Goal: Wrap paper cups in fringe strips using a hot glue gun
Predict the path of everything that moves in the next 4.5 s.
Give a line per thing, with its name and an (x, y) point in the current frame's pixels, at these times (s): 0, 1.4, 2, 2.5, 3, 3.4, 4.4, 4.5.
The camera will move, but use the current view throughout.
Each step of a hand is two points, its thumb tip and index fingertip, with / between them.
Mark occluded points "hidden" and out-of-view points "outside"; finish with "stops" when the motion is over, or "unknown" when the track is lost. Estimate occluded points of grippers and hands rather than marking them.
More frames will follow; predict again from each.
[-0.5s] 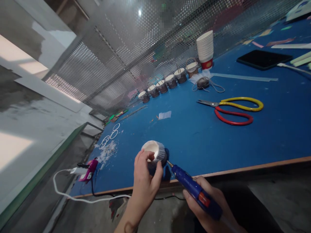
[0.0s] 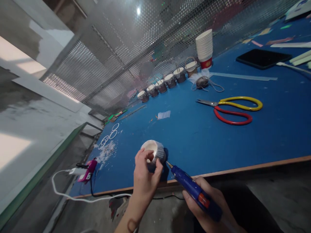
paper cup wrapped in fringe: (154, 153) (154, 153) (154, 153) (154, 153) (154, 153) (154, 153) (146, 120) (148, 121)
blue hot glue gun: (194, 190) (223, 188) (190, 124) (190, 125) (189, 125) (189, 128) (164, 112) (168, 114)
left hand: (155, 159)/(152, 152) (120, 165)/(126, 165) (118, 165)/(122, 170) (121, 164)/(121, 161) (121, 156)/(121, 154) (122, 162)/(122, 159) (137, 127)/(140, 126) (139, 127)/(140, 127)
right hand: (185, 190)/(191, 200) (202, 185)/(206, 185) (180, 125)/(179, 122) unknown

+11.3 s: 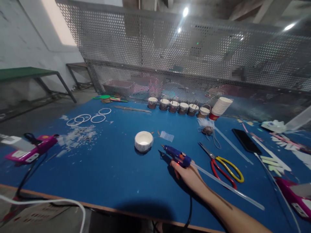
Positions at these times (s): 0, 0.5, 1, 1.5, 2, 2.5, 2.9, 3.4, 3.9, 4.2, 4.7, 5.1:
paper cup wrapped in fringe: (144, 142) (144, 142) (144, 142) (144, 142) (144, 142) (144, 142) (144, 142) (150, 139) (154, 139) (156, 138) (155, 138) (159, 137)
blue hot glue gun: (177, 157) (176, 159) (178, 162) (176, 162) (176, 166) (172, 166) (176, 164) (181, 160) (181, 156) (181, 157) (181, 156) (183, 153)
short white fringe strip: (167, 136) (167, 136) (167, 136) (167, 136) (167, 136) (193, 113) (195, 125) stops
right hand: (173, 161)/(176, 168) (172, 164)/(175, 169) (173, 167)/(177, 172) (171, 167)/(175, 171) (172, 169)/(172, 171) (170, 171)/(170, 169) (172, 168)/(173, 169) (174, 161)/(174, 164) (174, 158)/(174, 160) (174, 158)/(174, 160) (173, 158)/(174, 159) (176, 155)/(176, 159)

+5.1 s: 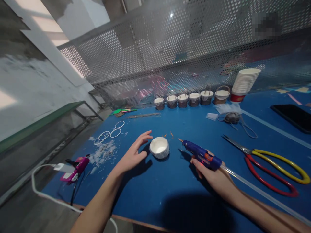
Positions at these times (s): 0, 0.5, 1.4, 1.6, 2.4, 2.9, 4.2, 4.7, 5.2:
paper cup wrapped in fringe: (159, 148) (159, 148) (159, 148) (164, 149) (174, 156) (179, 157) (163, 144) stops
blue hot glue gun: (202, 155) (203, 150) (203, 150) (203, 150) (201, 154) (202, 153) (210, 142) (217, 141) hidden
left hand: (148, 151)/(154, 141) (155, 149)/(156, 142) (155, 146)/(159, 142) (159, 149)/(163, 144) (166, 154)/(162, 155) (176, 162)/(170, 165) (163, 150)/(163, 145) (146, 137)/(148, 136) (147, 138)/(150, 138)
right hand: (193, 158)/(195, 162) (194, 153)/(195, 159) (195, 152)/(194, 159) (194, 153)/(194, 160) (191, 156)/(192, 157) (187, 159)/(191, 151) (197, 145)/(196, 148) (202, 144)/(204, 146) (213, 54)/(218, 61)

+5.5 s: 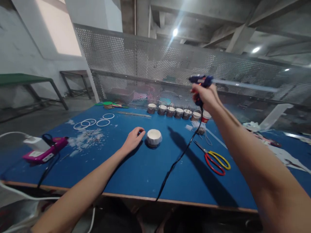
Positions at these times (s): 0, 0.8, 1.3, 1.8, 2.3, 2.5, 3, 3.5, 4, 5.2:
blue hot glue gun: (201, 83) (182, 127) stops
left hand: (144, 132)/(145, 133) (145, 135)/(146, 134) (143, 136)/(146, 132) (146, 137)/(144, 134) (151, 132)/(143, 143) (155, 138)/(150, 146) (158, 144)/(155, 148) (162, 149)/(162, 153) (161, 153)/(163, 155) (162, 153)/(160, 155)
right hand: (193, 87)/(192, 92) (180, 127)/(182, 127) (167, 142)/(171, 138) (160, 148)/(163, 134) (171, 144)/(172, 141) (168, 147)/(168, 146) (159, 146)/(156, 143) (163, 150)/(158, 150) (161, 143)/(161, 152) (159, 148)/(160, 153)

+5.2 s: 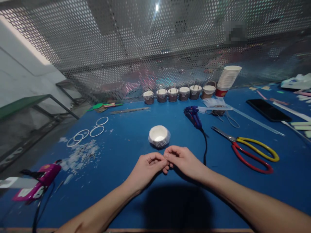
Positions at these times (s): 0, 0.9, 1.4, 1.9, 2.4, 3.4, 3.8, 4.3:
left hand: (169, 162)/(167, 164) (72, 147)/(75, 159) (77, 140)/(78, 140) (103, 152)/(93, 144) (132, 135)/(131, 130) (161, 142)/(155, 126) stops
right hand: (163, 155)/(165, 162) (65, 146)/(70, 142) (30, 133)/(19, 135) (28, 153)/(50, 152) (256, 155)/(246, 151) (192, 120)/(196, 118) (249, 146)/(239, 140) (251, 155)/(240, 146)

